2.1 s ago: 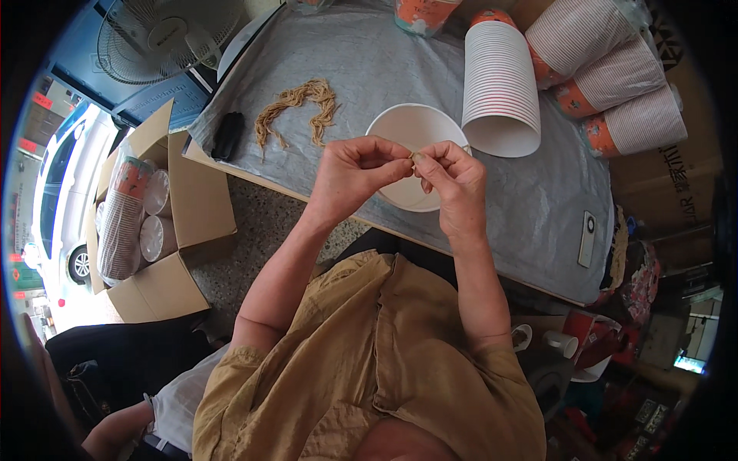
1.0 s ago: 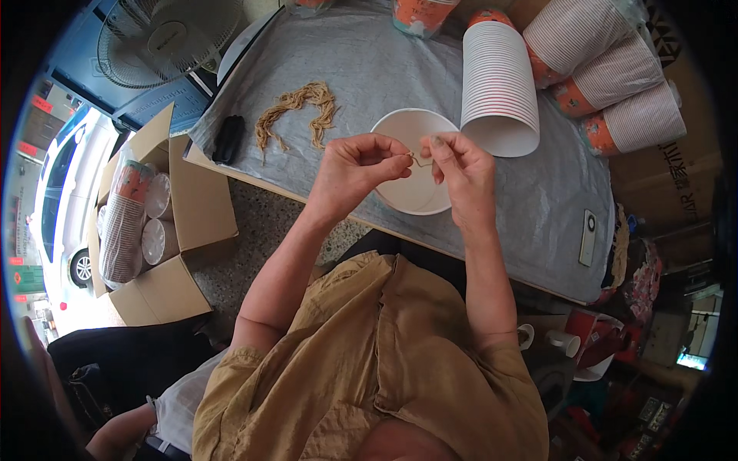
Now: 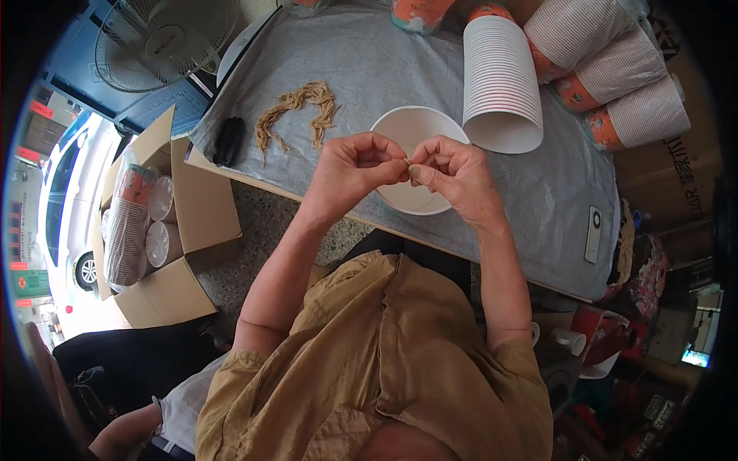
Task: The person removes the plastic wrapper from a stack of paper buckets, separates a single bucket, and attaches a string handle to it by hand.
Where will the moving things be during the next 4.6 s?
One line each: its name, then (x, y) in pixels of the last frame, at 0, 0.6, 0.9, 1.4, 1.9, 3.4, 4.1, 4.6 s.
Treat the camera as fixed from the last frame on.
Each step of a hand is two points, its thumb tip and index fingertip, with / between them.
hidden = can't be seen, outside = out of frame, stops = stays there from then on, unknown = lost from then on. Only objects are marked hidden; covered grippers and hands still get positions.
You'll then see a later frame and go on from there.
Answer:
orange printed paper bucket: (419, 146) (419, 146) (419, 146) (419, 146) (419, 146) (445, 166) (402, 147) (415, 111)
piece of tan string: (409, 168) (414, 171) (419, 158) (414, 161) (423, 168) (483, 158) (401, 100) hidden
left hand: (405, 164)/(403, 159) (403, 171)/(401, 168) (404, 165)/(399, 162) (405, 162)/(405, 154) (404, 162)/(409, 149) (399, 190)/(398, 184) (360, 153)/(365, 152) (346, 121)/(358, 120)
right hand: (413, 168)/(411, 161) (416, 169)/(416, 169) (428, 155)/(421, 153) (420, 157)/(418, 162) (426, 154)/(425, 159) (512, 154)/(507, 154) (478, 75)/(476, 49) (434, 164)/(487, 99)

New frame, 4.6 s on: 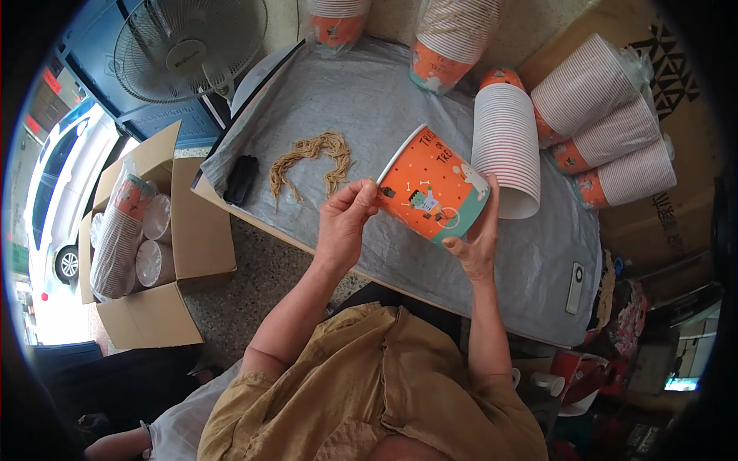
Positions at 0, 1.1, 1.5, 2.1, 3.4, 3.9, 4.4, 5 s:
orange printed paper bucket: (435, 188) (403, 99) (405, 90) (406, 96) stops
orange printed paper bucket: hidden hidden hidden hidden (473, 220) (445, 234) (446, 230) (431, 229)
left hand: (367, 186)/(377, 186) (366, 69)/(353, 61) (370, 92)/(357, 80) (425, 185)/(421, 182) (441, 218)/(444, 207) (396, 219)/(402, 225) (424, 222)/(427, 209) (417, 226)/(421, 218)
right hand: (446, 239)/(494, 175) (414, 95)/(402, 51) (403, 92)/(396, 50) (549, 204)/(554, 203) (522, 276)/(538, 244) (468, 268)/(488, 218) (457, 244)/(481, 211) (425, 243)/(440, 215)

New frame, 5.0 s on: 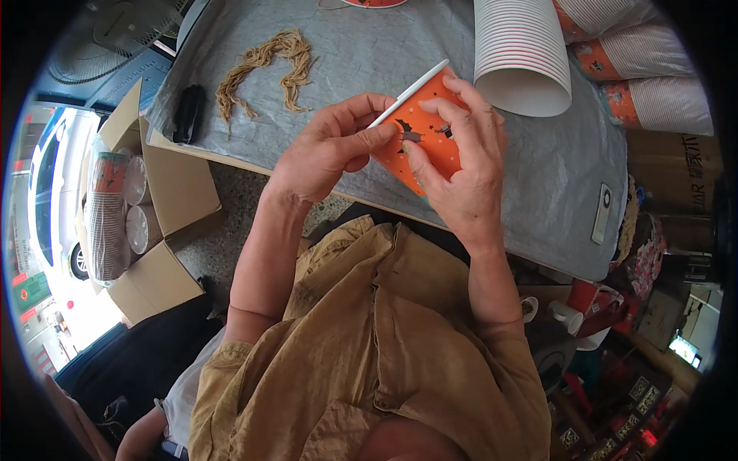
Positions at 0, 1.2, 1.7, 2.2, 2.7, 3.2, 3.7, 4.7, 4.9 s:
orange printed paper bucket: (424, 129) (421, 43) stops
piece of tan string: hidden hidden hidden hidden (325, 84) (397, 92) (538, 215) (496, 196) (489, 197)
left hand: (396, 125)/(404, 114) (408, 97)/(427, 80) (316, 119)/(319, 108) (309, 71)/(305, 69) (317, 89)/(315, 75) (294, 64)/(301, 39) (367, 133)/(391, 107) (370, 139)/(399, 119) (344, 195)/(369, 183)
right hand: (413, 148)/(429, 106) (452, 164)/(453, 159) (404, 138)/(405, 111) (363, 115)/(363, 109) (330, 75)/(327, 82) (497, 143)/(491, 144) (604, 238)/(599, 234) (512, 194)/(506, 198) (501, 194)/(496, 197)

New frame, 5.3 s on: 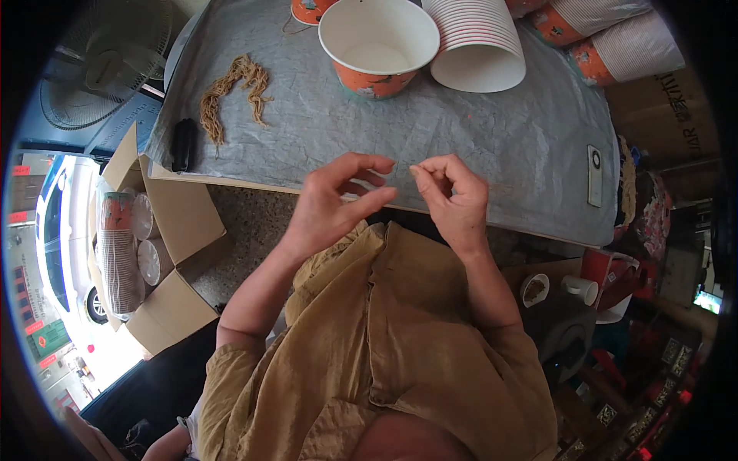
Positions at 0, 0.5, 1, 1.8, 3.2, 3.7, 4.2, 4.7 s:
piece of tan string: (413, 171) (477, 188) (470, 191) (435, 136) (475, 196) (495, 216) (493, 148) (438, 127)
left hand: (389, 191)/(388, 173) (402, 190)/(396, 187) (444, 246)/(447, 243) (434, 197)/(443, 182) (497, 289)/(487, 282) (564, 294)/(527, 358) (450, 138)/(471, 162) (430, 144)/(439, 130)
right hand: (416, 169)/(425, 173) (405, 195)/(415, 194) (464, 224)/(468, 228) (443, 143)/(441, 145) (500, 199)/(497, 200) (553, 225)/(547, 235) (523, 154)/(520, 153) (441, 131)/(443, 130)

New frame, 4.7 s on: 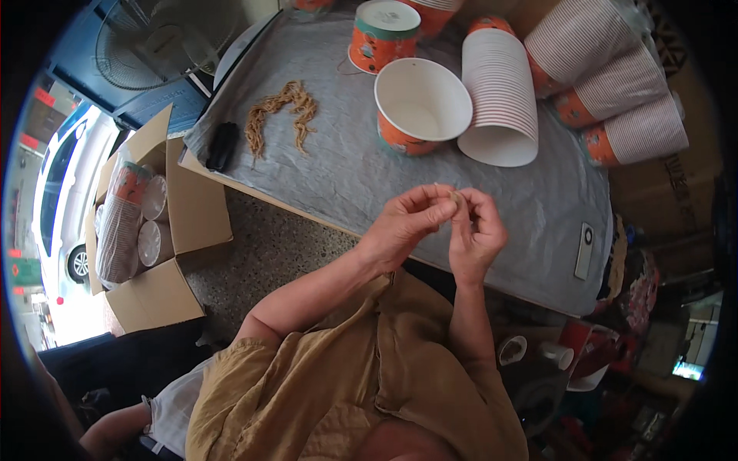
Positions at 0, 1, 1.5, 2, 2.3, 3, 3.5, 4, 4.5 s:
orange printed paper bucket: (421, 106) (421, 106) (419, 138) (407, 141) (417, 167) (421, 167) (423, 153) (410, 148) (413, 148)
piece of tan string: (454, 192) (519, 283) (445, 177) (427, 198) (414, 211) (410, 217) (419, 200) (437, 203) (426, 205)
left hand: (445, 205)/(454, 195) (415, 158)/(418, 132) (409, 163)/(412, 155) (378, 201)/(393, 192) (377, 226)/(395, 213) (379, 224)/(399, 214) (397, 207)/(408, 202) (403, 195)/(414, 190) (402, 197)/(414, 191)
right hand: (456, 197)/(458, 196) (592, 263)/(589, 264) (450, 188)/(454, 182) (446, 193)/(449, 197) (426, 203)/(431, 210) (422, 212)/(424, 215) (425, 202)/(419, 204) (441, 216)/(442, 208) (418, 216)/(417, 224)

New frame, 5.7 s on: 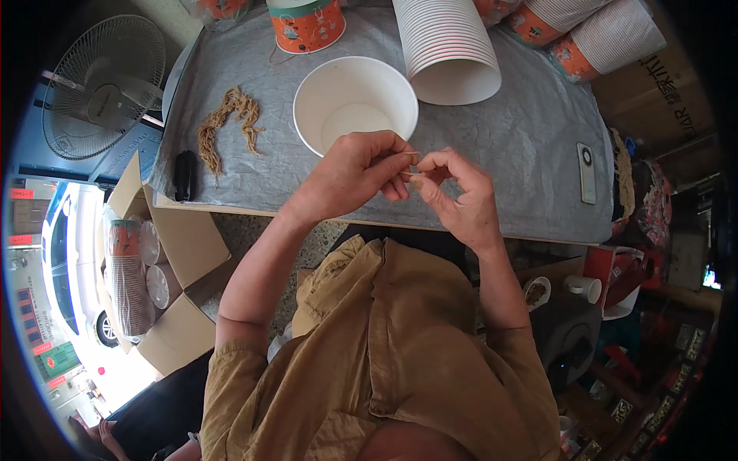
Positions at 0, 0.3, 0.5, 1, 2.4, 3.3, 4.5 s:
piece of tan string: (411, 171) (422, 171) (422, 171) (428, 167) (396, 135) (382, 138) (378, 143)
left hand: (409, 159)/(413, 166) (412, 157)/(418, 168) (411, 162)/(419, 175) (414, 161)/(419, 169) (383, 138)/(385, 135) (379, 148)/(374, 129) (372, 146)/(375, 140)
right hand: (415, 180)/(423, 168) (427, 177)/(430, 172) (435, 171)/(434, 170) (446, 168)/(448, 172) (402, 119)/(396, 127) (390, 129)/(388, 137) (386, 152)/(391, 145)

